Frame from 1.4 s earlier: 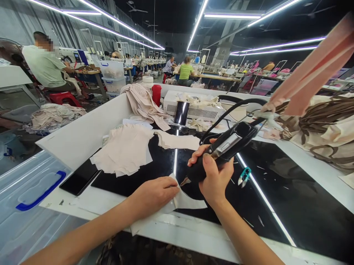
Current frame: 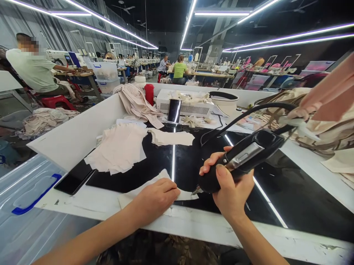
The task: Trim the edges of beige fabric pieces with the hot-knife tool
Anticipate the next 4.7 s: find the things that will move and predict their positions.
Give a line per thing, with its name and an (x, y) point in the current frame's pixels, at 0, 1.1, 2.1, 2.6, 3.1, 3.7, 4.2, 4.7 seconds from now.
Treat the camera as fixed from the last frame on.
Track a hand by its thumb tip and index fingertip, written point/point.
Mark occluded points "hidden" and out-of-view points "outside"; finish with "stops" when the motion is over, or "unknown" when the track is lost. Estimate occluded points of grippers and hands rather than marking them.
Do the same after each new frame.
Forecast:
black hot-knife tool: (241, 160) (212, 148) (276, 136) stops
beige fabric piece: (158, 190) (158, 189) (163, 185) (172, 139) stops
beige fabric piece: hidden hidden hidden hidden hidden hidden (128, 140) (149, 177)
left hand: (176, 195)/(180, 197) (173, 195)/(179, 197) (177, 153)/(177, 154) (165, 133)/(162, 132) (135, 133)/(131, 130) (133, 138)/(130, 135) (137, 134)/(136, 138) (156, 158)/(148, 165)
right hand: (214, 162)/(226, 151) (195, 153)/(205, 145) (171, 187)/(165, 181) (182, 133)/(183, 133) (170, 149)/(167, 148) (163, 163)/(159, 166) (161, 159)/(161, 154) (161, 165)/(158, 170)

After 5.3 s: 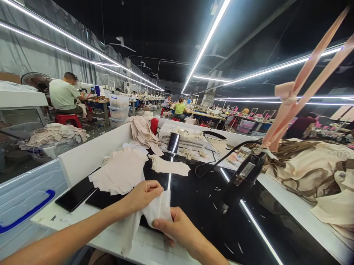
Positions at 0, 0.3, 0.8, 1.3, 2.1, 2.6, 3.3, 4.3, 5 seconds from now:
black hot-knife tool: (243, 179) (243, 179) (243, 179) (243, 179) (243, 172) (225, 178) (216, 183) (216, 185) (218, 184)
beige fabric piece: (150, 211) (151, 209) (164, 201) (153, 200) (156, 199) stops
left hand: (167, 189)/(158, 196) (162, 185)/(155, 194) (169, 216)/(168, 210) (166, 221)/(169, 211) (174, 220)/(172, 224) (177, 220)/(176, 224) (178, 220)/(177, 225) (171, 220)/(178, 228) (171, 221)/(178, 229)
right hand: (150, 221)/(159, 228) (149, 223)/(161, 232) (176, 191)/(166, 186) (186, 199)/(172, 195) (224, 183)/(240, 172) (205, 180)/(214, 176) (196, 186)/(206, 180) (195, 188)/(205, 182) (198, 185)/(208, 180)

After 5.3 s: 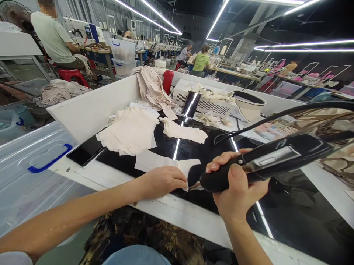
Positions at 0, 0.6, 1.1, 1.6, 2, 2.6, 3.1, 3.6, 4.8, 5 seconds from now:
black hot-knife tool: (263, 162) (260, 161) (288, 163) (267, 151) (265, 150) (263, 151) (264, 155) (277, 159) (267, 154) (265, 154)
beige fabric piece: (166, 165) (166, 165) (164, 173) (159, 170) (158, 169) (159, 169) (159, 169) (163, 171) (161, 172) (159, 171)
left hand: (181, 184)/(187, 191) (181, 184)/(187, 190) (174, 193)/(183, 200) (194, 186)/(201, 181) (193, 184)/(199, 179) (194, 183)/(199, 179) (192, 183)/(196, 181) (186, 181)/(188, 182) (197, 187)/(199, 190) (191, 184)/(195, 186)
right hand: (228, 160)/(243, 153) (225, 159)/(239, 153) (246, 158)/(260, 152) (246, 145)/(262, 143) (243, 145)/(257, 145) (242, 146)/(255, 144) (241, 150)/(256, 147) (247, 155)/(263, 152) (241, 149)/(259, 147) (241, 149)/(259, 149)

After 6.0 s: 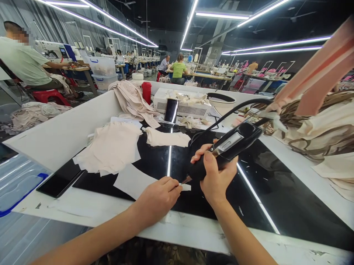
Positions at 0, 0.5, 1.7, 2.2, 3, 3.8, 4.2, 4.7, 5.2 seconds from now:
black hot-knife tool: (225, 149) (231, 150) (238, 155) (249, 166) (250, 166) (226, 152) (220, 152) (226, 164) (218, 157)
beige fabric piece: (147, 185) (147, 185) (147, 184) (150, 182) (152, 185) (151, 183) (151, 183) (152, 186) (154, 186)
left hand: (178, 191)/(183, 190) (177, 191)/(183, 192) (169, 192)/(178, 192) (160, 195)/(172, 193) (186, 229)/(184, 196) (181, 231)/(183, 197) (182, 229)/(183, 199) (176, 234)/(177, 203) (177, 237)/(177, 204)
right hand: (201, 150)/(214, 146) (209, 150)/(222, 146) (211, 156)/(225, 151) (216, 165)/(233, 160) (215, 163)/(233, 157) (201, 154)/(213, 149) (195, 155)/(208, 151) (196, 164)/(213, 158) (191, 159)/(206, 152)

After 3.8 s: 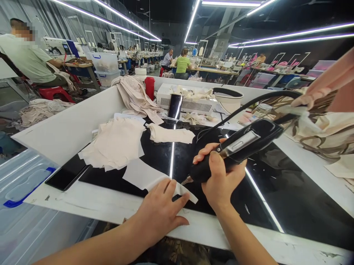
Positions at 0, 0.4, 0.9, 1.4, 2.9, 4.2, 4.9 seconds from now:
black hot-knife tool: (235, 148) (228, 148) (235, 160) (227, 153) (270, 165) (258, 165) (255, 165)
beige fabric piece: (155, 179) (155, 178) (156, 182) (157, 182) (165, 191) (162, 185) (161, 185)
left hand: (185, 226)/(187, 194) (186, 224)/(187, 195) (179, 229)/(181, 199) (180, 232)/(181, 200) (164, 201)/(168, 198) (176, 197)/(186, 196) (172, 197)/(184, 198)
right hand: (207, 150)/(221, 145) (201, 151)/(214, 147) (202, 160)/(221, 154) (197, 155)/(213, 148) (232, 165)/(246, 157) (221, 169)/(234, 158) (221, 167)/(234, 158)

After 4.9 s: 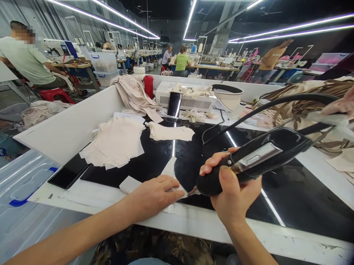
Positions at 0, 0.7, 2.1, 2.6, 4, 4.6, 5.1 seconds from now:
black hot-knife tool: (252, 159) (238, 150) (241, 151) (232, 146) (230, 145) (219, 137) (209, 134)
beige fabric piece: (161, 182) (162, 182) (169, 188) (169, 188) (162, 198) stops
left hand: (172, 194)/(184, 194) (172, 194)/(185, 194) (174, 212)/(180, 191) (174, 212)/(180, 192) (165, 193)/(170, 186) stops
right hand: (218, 162)/(231, 153) (209, 153)/(221, 148) (207, 155)/(222, 147) (200, 149)/(214, 143) (196, 147)/(211, 140) (185, 142)/(202, 135) (180, 137)/(194, 132)

